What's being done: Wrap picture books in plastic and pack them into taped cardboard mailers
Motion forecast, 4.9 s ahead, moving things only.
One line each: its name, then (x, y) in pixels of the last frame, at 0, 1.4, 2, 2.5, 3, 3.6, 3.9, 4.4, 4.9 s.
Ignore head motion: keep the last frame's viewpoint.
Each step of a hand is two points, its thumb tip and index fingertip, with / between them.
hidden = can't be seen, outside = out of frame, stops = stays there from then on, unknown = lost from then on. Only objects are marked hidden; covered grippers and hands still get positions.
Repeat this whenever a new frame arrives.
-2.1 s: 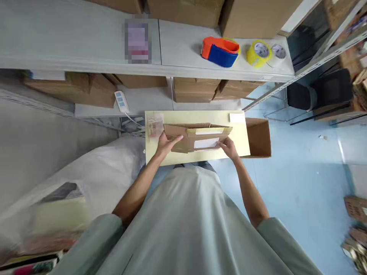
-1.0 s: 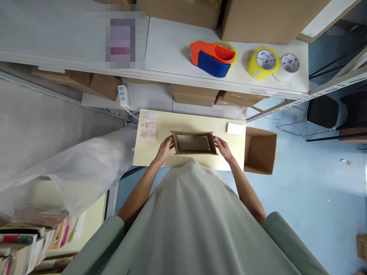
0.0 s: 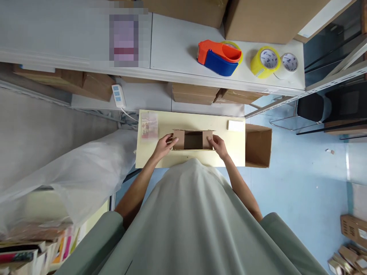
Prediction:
orange and blue tape dispenser: (220, 58) (220, 58) (220, 58) (219, 58) (207, 90) (194, 122) (189, 137) (179, 146) (186, 140)
left hand: (178, 138)/(176, 135) (178, 137)/(177, 135) (177, 134)/(177, 133) (184, 90)/(186, 89) (174, 91)/(180, 90) (148, 122)/(154, 113) (150, 133)/(160, 130) (155, 140)/(161, 142) (167, 136)/(168, 140)
right hand: (209, 137)/(207, 136) (211, 139)/(210, 138) (212, 135)/(212, 134) (217, 72)/(223, 58) unknown

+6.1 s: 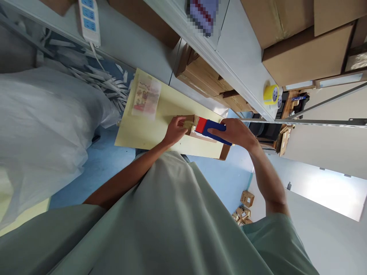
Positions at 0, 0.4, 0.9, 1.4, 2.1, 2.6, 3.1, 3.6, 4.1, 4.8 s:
small cardboard box with white labels: (194, 128) (197, 128) (199, 130) (199, 131) (199, 132) (202, 129) stops
orange and blue tape dispenser: (213, 130) (212, 132) (214, 134) (217, 135) (212, 136) (211, 134) (237, 142) (222, 139) (219, 136) (258, 97)
left hand: (186, 128)/(185, 119) (190, 130)/(195, 119) (190, 132)/(197, 121) (190, 132)/(196, 124) (189, 135)/(193, 123) (191, 125)/(187, 124) (191, 122)/(185, 123) (190, 122)/(186, 123) (189, 119)/(186, 121) (228, 107)/(231, 99)
right hand: (208, 130)/(220, 134) (208, 131)/(219, 135) (209, 134)/(221, 137) (212, 135)/(223, 138) (209, 136)/(215, 136) (210, 134)/(210, 131) (236, 142)/(240, 146) (221, 139)/(222, 139) (216, 137)/(217, 137) (255, 105)/(256, 98)

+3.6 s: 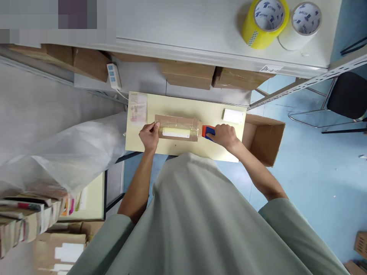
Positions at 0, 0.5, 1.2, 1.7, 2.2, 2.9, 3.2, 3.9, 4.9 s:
orange and blue tape dispenser: (213, 134) (211, 131) (190, 45) (179, 14) stops
left hand: (158, 122)/(159, 124) (157, 119)/(159, 121) (154, 89)/(157, 75) (132, 56)/(141, 42) (157, 126)/(158, 125) (163, 125)/(157, 135) (158, 126)/(160, 131) (159, 130)/(162, 126) (154, 123)/(149, 117)
right hand: (208, 135)/(216, 134) (203, 132)/(210, 132) (185, 62)/(203, 49) (179, 22)/outside (195, 120)/(199, 125) (193, 129)/(195, 133) (196, 129)/(199, 132) (199, 131)/(203, 131) (199, 128)/(204, 127)

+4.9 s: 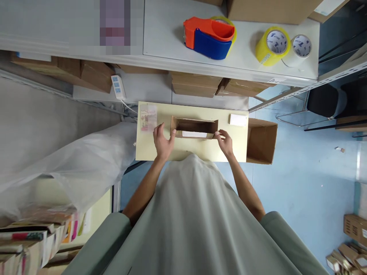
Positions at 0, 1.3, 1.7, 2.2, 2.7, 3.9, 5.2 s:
small cardboard box with white labels: (194, 128) (192, 129) (190, 127) (186, 126) (187, 128) (194, 130) (194, 130)
plastic-wrapped picture book: (148, 118) (148, 118) (148, 118) (147, 115) hidden (196, 127) (195, 129)
left hand: (174, 129)/(167, 124) (184, 141)/(179, 136) (154, 126)/(151, 123) (161, 124)/(155, 119) unknown
right hand: (217, 131)/(217, 131) (207, 121)/(204, 119) (197, 127)/(194, 125) (188, 131)/(185, 129) (185, 128)/(182, 126) (206, 123)/(203, 118) (221, 129)/(217, 127)

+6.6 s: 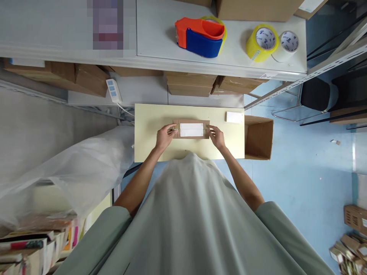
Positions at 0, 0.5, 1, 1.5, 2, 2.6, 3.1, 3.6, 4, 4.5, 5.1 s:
small cardboard box with white labels: (192, 129) (194, 136) stops
orange and blue tape dispenser: (200, 37) (200, 37) (200, 37) (200, 37) (200, 38) (198, 52) (188, 109) (178, 127) (174, 138) (178, 134) (173, 134)
left hand: (177, 130)/(177, 125) (178, 136)/(178, 133) (178, 135)/(178, 133) (177, 124)/(177, 121) (170, 61)/(175, 57) (154, 96)/(159, 92) (131, 114)/(136, 101) (141, 122)/(148, 124) (158, 130)/(164, 133) (165, 132)/(169, 135) (179, 135)/(179, 135)
right hand: (208, 130)/(206, 127) (210, 135)/(209, 133) (211, 135)/(209, 133) (210, 125)/(209, 124) (200, 45)/(207, 30) (190, 63)/(206, 52) (181, 124)/(192, 108) (174, 140)/(183, 123) (169, 143)/(188, 141) (173, 137)/(189, 137) (167, 136)/(184, 136)

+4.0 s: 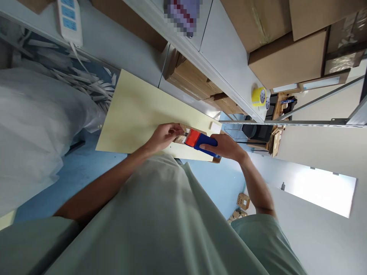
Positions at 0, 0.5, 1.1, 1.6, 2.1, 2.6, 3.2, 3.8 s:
small cardboard box with white labels: (186, 137) (186, 137) (186, 137) (181, 136) (184, 139) (189, 141) (191, 141) (194, 140)
left hand: (184, 128)/(180, 131) (174, 129)/(170, 131) (175, 132)/(174, 133) (173, 140)/(172, 127) (181, 143)/(184, 136) (179, 144)/(182, 137) (181, 143)/(180, 136) (181, 135)/(177, 138)
right hand: (199, 146)/(212, 148) (199, 140)/(216, 145) (191, 137)/(207, 142) (190, 139)/(206, 143) (190, 144)/(205, 147) (200, 147)/(213, 147) (199, 143)/(203, 140) (199, 142)/(200, 140)

